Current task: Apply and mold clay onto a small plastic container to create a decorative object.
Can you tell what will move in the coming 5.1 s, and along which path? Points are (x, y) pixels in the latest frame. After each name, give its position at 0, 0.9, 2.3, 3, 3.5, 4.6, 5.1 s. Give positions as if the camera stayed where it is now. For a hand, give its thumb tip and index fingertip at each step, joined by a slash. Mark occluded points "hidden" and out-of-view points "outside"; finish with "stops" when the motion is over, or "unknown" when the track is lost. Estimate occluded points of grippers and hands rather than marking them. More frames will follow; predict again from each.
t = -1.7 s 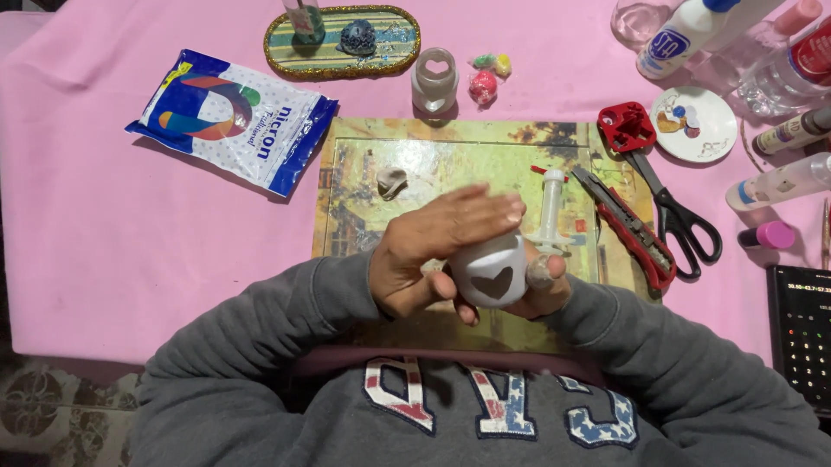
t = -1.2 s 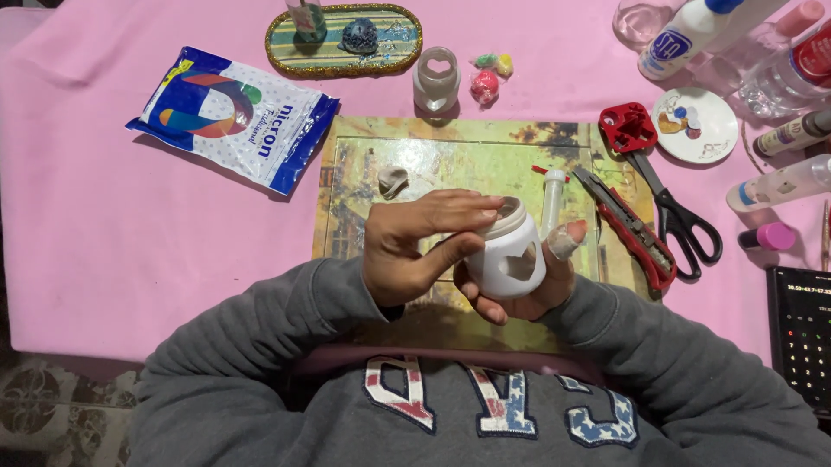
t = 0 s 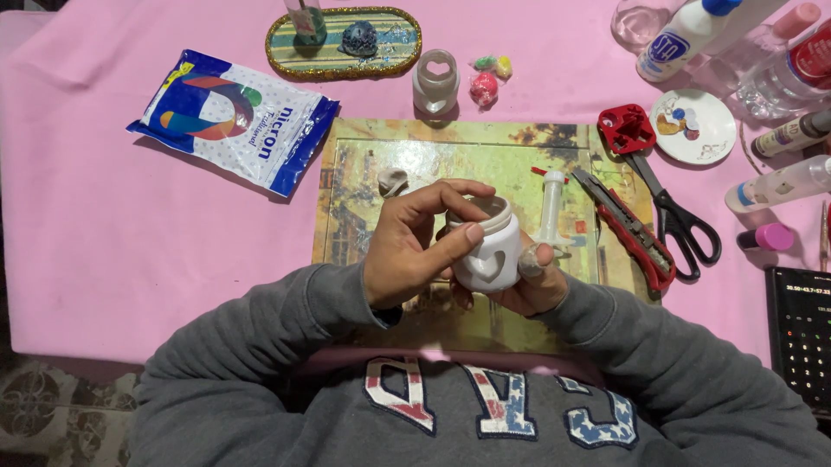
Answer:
white clay-covered jar with heart cutouts: (484, 245) (512, 239) (495, 212) (558, 78) (558, 70) (548, 77) (548, 77)
translucent clay extruder barrel: (551, 208) (551, 208) (551, 208) (551, 208) (551, 208) (514, 240) (498, 290)
translucent extruder plunger: (554, 245) (554, 245) (554, 245) (554, 245) (554, 245) hidden (548, 318)
left hand: (477, 227)/(482, 215) (473, 233)/(494, 147) (500, 260)/(491, 174) (496, 242)/(490, 192) (501, 246)/(492, 215) (508, 244)/(511, 213) (492, 295)/(479, 268)
right hand: (553, 252)/(470, 214) (559, 211)/(459, 231) (550, 235)/(466, 191) (540, 95)/(558, 53) (555, 98)/(566, 21) (532, 247)/(499, 236) (522, 290)/(500, 318)

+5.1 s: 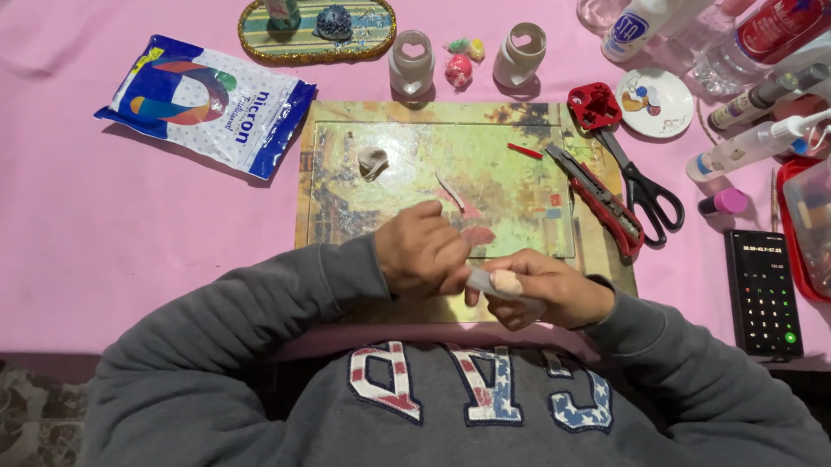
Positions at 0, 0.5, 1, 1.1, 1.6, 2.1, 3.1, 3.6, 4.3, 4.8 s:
translucent clay extruder barrel: (478, 279) (471, 248) (464, 299) (457, 282) (436, 209) (443, 204) (351, 156) (343, 154) (401, 194) (408, 227)
translucent extruder plunger: (526, 304) (512, 250) (507, 301) (513, 285) (513, 181) (464, 177) (484, 196) stops
lump of white clay: (374, 162) (374, 162) (374, 162) (374, 162) (374, 162) (374, 162) (375, 161) (373, 158) (439, 217) (445, 243)
left hand: (469, 283)/(455, 256) (480, 281)/(456, 246) (471, 339)/(451, 300) (457, 315)/(438, 284) (458, 214)/(464, 201) (447, 227)/(442, 198) (371, 178)/(349, 148) (364, 163)/(355, 145) (433, 210)/(432, 225) (434, 232)/(426, 261)
right hand: (499, 276)/(478, 306) (509, 241)/(506, 234) (529, 308)/(527, 294) (559, 299)/(551, 286) (527, 206)/(539, 205) (457, 217)/(467, 213) (384, 162)/(382, 151) (369, 162)/(364, 137) (441, 219)/(430, 200) (483, 264)/(444, 196)

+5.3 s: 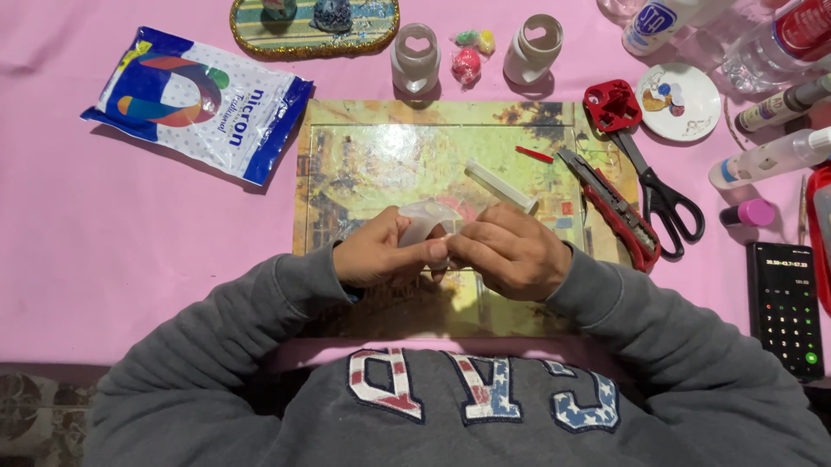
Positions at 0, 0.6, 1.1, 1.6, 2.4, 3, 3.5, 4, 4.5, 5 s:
translucent clay extruder barrel: (423, 223) (381, 185) (398, 191) (445, 202) (379, 144) (408, 168) (416, 184) (389, 148) (460, 162) (466, 201)
lump of white clay: (445, 244) hidden hidden (362, 167) (372, 167) (412, 194) (428, 224) (411, 206) (383, 179) (383, 179)
small roll of white clay: hidden (539, 141) hidden hidden (474, 168) (468, 197) (464, 219) (539, 168) (543, 157) (548, 145)
left hand: (453, 245)/(440, 265) (367, 200)/(379, 174) (403, 204)/(398, 180) (454, 219)/(431, 204) (377, 188)/(363, 148) (421, 202)/(404, 168) (436, 235)/(431, 204) (386, 190)/(374, 154) (480, 186)/(455, 171) (472, 207)/(461, 191)
right hand: (449, 258)/(450, 244) (554, 124)/(524, 139) (496, 146)/(495, 176) (529, 128)/(543, 174) (449, 183)/(440, 171) (427, 173)/(423, 189) (474, 194)/(473, 223) (509, 163)/(499, 140) (557, 116)/(549, 171) (542, 124)/(523, 155)

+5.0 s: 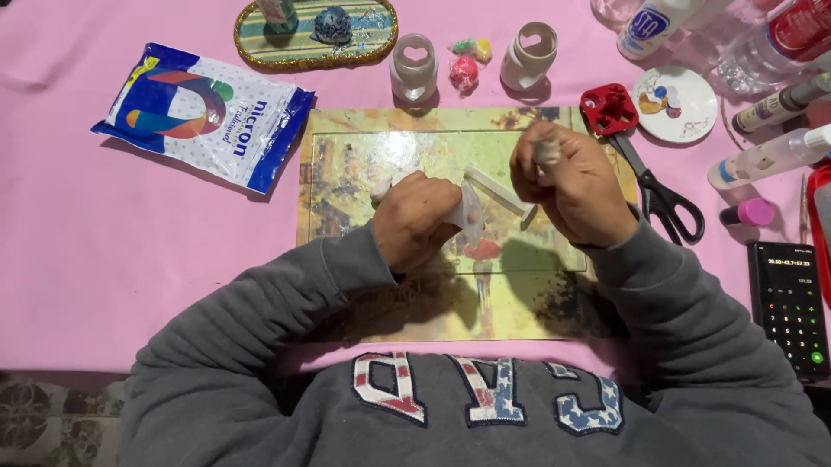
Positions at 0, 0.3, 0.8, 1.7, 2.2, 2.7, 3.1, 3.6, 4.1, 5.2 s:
translucent clay extruder barrel: (465, 211) (466, 214) (453, 204) (426, 193) (426, 193) (426, 193) (426, 193) (439, 207) (444, 211) (451, 216)
small roll of white clay: (544, 156) hidden hidden hidden hidden hidden hidden hidden (482, 139) hidden
left hand: (471, 217)/(461, 201) (470, 229)/(457, 208) (467, 215)/(434, 198) (457, 142)/(461, 57) (461, 213)/(514, 59) (425, 232)/(475, 44) (469, 246)/(492, 83) (389, 190)/(427, 69) (445, 216)/(436, 192) (443, 212)/(456, 193)
right hand: (538, 135)/(520, 166) (566, 139)/(539, 187) (594, 107)/(547, 166) (480, 169)/(490, 103) (495, 183)/(471, 119) (536, 170)/(456, 143) (515, 152)/(421, 170) (465, 243)/(469, 199) (495, 156)/(502, 136) (478, 255)/(485, 220)

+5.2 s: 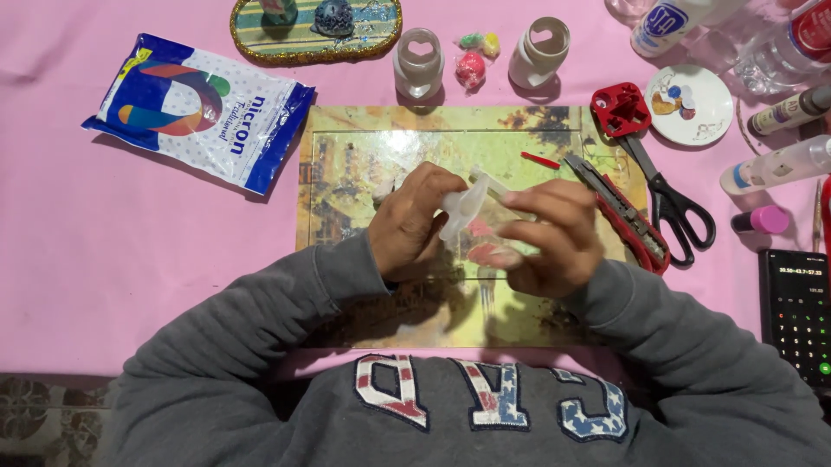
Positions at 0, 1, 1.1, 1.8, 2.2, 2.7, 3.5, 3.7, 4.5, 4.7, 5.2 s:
translucent clay extruder barrel: (460, 210) (455, 208) (459, 210) (420, 181) (452, 206) (453, 238) (386, 180) (388, 201) (390, 206) (381, 197) (463, 214)
translucent extruder plunger: (496, 188) (503, 221) (503, 224) (530, 227) (515, 227) (493, 204) (503, 205) (501, 205) (500, 204) (505, 198) (527, 242)
left hand: (451, 207)/(465, 187) (472, 194)/(449, 211) (475, 196)/(453, 213) (450, 190)/(427, 192) (501, 237)/(496, 204) (469, 204)/(474, 186) (395, 198)/(374, 187) (378, 201)/(387, 193) (374, 209)/(377, 198) (376, 208)/(384, 171) (497, 197)/(451, 219)
right hand: (488, 250)/(495, 214) (532, 231)/(519, 221) (529, 234)/(518, 227) (560, 253)/(551, 226) (540, 241)/(536, 222) (519, 220)/(510, 208) (547, 220)/(526, 216) (542, 217)/(525, 215) (526, 214)/(519, 210) (530, 210)/(525, 203) (528, 253)/(533, 239)

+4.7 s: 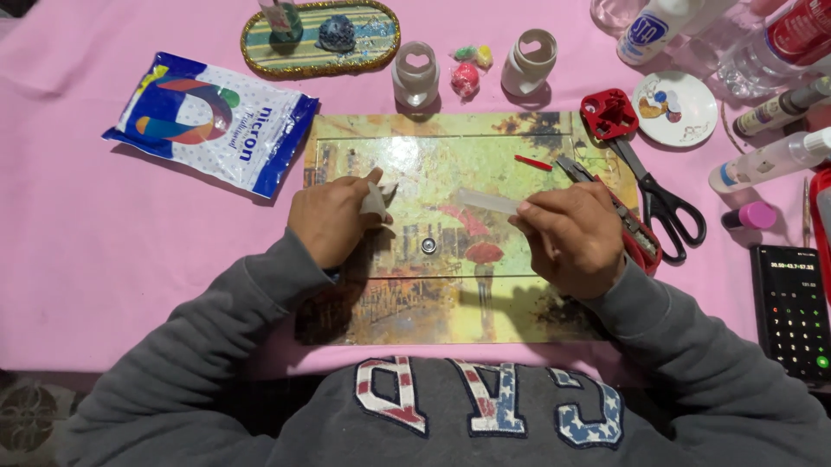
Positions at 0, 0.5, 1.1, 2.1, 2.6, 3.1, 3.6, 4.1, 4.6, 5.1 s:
translucent clay extruder barrel: (374, 200) (452, 218) (490, 254) (497, 236) (501, 240) (485, 186) (522, 221) (525, 228) stops
translucent extruder plunger: (493, 202) (516, 247) (511, 264) (526, 253) (525, 252) (566, 230) (559, 236) (554, 248) (554, 249) (549, 244)
left hand: (369, 210)/(376, 174) (486, 200)/(440, 224) (473, 242)/(470, 243) (475, 250)/(463, 232) (498, 241)/(484, 215) (453, 216)/(437, 164) (538, 202)/(495, 217) (522, 218)/(505, 211) (515, 209)/(505, 210) (518, 210)/(505, 210)
right hand: (521, 213)/(516, 206) (518, 258)/(523, 244) (535, 255)/(492, 224) (541, 191)/(474, 226) (588, 195)/(493, 244) (644, 159)/(531, 210) (661, 187)/(521, 229) (654, 228)/(522, 236) (642, 235)/(520, 241) (632, 215)/(516, 237)

